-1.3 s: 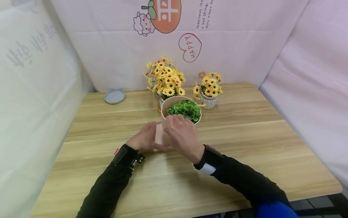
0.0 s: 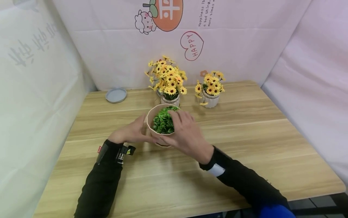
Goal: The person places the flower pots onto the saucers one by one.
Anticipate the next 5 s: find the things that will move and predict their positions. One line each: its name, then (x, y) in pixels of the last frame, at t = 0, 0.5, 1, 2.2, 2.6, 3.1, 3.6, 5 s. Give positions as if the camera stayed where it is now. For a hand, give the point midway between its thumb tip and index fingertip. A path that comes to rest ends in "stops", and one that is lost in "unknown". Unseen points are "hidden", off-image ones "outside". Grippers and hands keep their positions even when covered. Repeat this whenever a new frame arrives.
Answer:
pink pot with green plant: (165, 124) (167, 125) (166, 124) (151, 117) (147, 114) (145, 110) (144, 106) (142, 97)
pink saucer: (164, 145) (164, 145) (167, 145) (156, 138) (152, 134) (150, 130) (148, 125) (146, 116)
left hand: (159, 124) (163, 122) (161, 123) (148, 118) (143, 113) (143, 109) (141, 104) (138, 94)
right hand: (167, 126) (176, 123) (172, 123) (161, 116) (156, 113) (154, 109) (154, 104) (151, 96)

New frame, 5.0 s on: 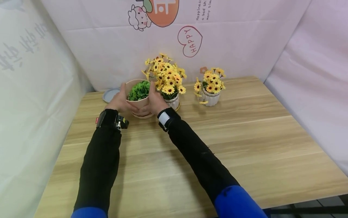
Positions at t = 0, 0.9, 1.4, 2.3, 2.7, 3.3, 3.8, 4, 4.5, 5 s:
pink saucer: (144, 116) (143, 112) (146, 109) stops
gray saucer: (111, 95) (111, 95) (111, 95) (111, 95) (115, 93) (116, 92) (118, 92) (118, 92) (120, 95) (121, 100)
left hand: (134, 95) (136, 91) (124, 95) (113, 99) (115, 97) (118, 95) (118, 95) (117, 96) (119, 98) (119, 104)
right hand: (148, 96) (150, 91) (151, 102) (217, 104) (211, 91) (209, 88) stops

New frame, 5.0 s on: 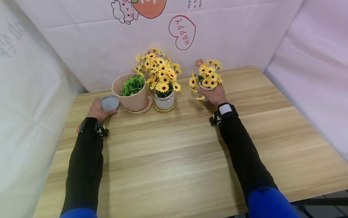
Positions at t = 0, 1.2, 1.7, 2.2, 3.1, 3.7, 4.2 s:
gray saucer: (109, 103) (117, 118) (122, 124) (133, 126) (157, 122) stops
left hand: (111, 105) (117, 118) (123, 124) (135, 127) (158, 122) stops

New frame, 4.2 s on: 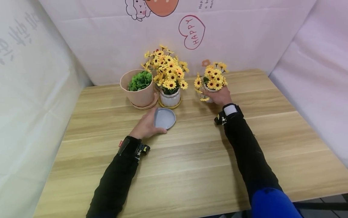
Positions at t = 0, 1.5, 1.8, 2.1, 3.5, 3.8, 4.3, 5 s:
small white pot with yellow flowers: (213, 84) (207, 95) (206, 98) (206, 99) (200, 105) (198, 107) (193, 110) (189, 113)
right hand: (212, 84) (205, 97) (203, 99) (203, 101) (199, 108) (198, 111) (192, 113) (187, 116)

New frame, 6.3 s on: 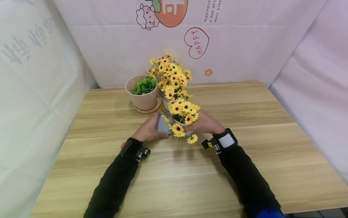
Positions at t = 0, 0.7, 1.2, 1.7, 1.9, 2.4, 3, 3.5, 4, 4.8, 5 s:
small white pot with yellow flowers: (183, 117) (176, 120) (175, 121) (174, 122) (174, 122) (175, 122) (177, 122) (183, 124) (190, 125) (196, 122) (197, 121)
left hand: (169, 122) (177, 127) (179, 128) (177, 126) (173, 125) (174, 126) (177, 126) (184, 129) (190, 129) (194, 126) (194, 126)
right hand: (180, 119) (173, 121) (172, 123) (172, 124) (173, 126) (177, 129) (179, 130) (184, 132) (192, 132) (198, 128) (199, 127)

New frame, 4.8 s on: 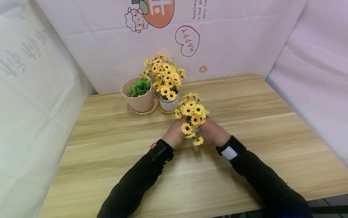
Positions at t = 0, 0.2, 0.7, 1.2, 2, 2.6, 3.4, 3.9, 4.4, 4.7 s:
small white pot with yellow flowers: (193, 119) (194, 118) (195, 115) (195, 111) (194, 106) (194, 102) (193, 98) (193, 96) (193, 94) (193, 93)
left hand: (192, 124) (192, 123) (193, 119) (193, 116) (194, 111) (194, 106) (192, 103) (189, 100) stops
right hand: (195, 125) (196, 123) (198, 121) (198, 118) (199, 115) (199, 112) (203, 109) (203, 107) (203, 105) (203, 103)

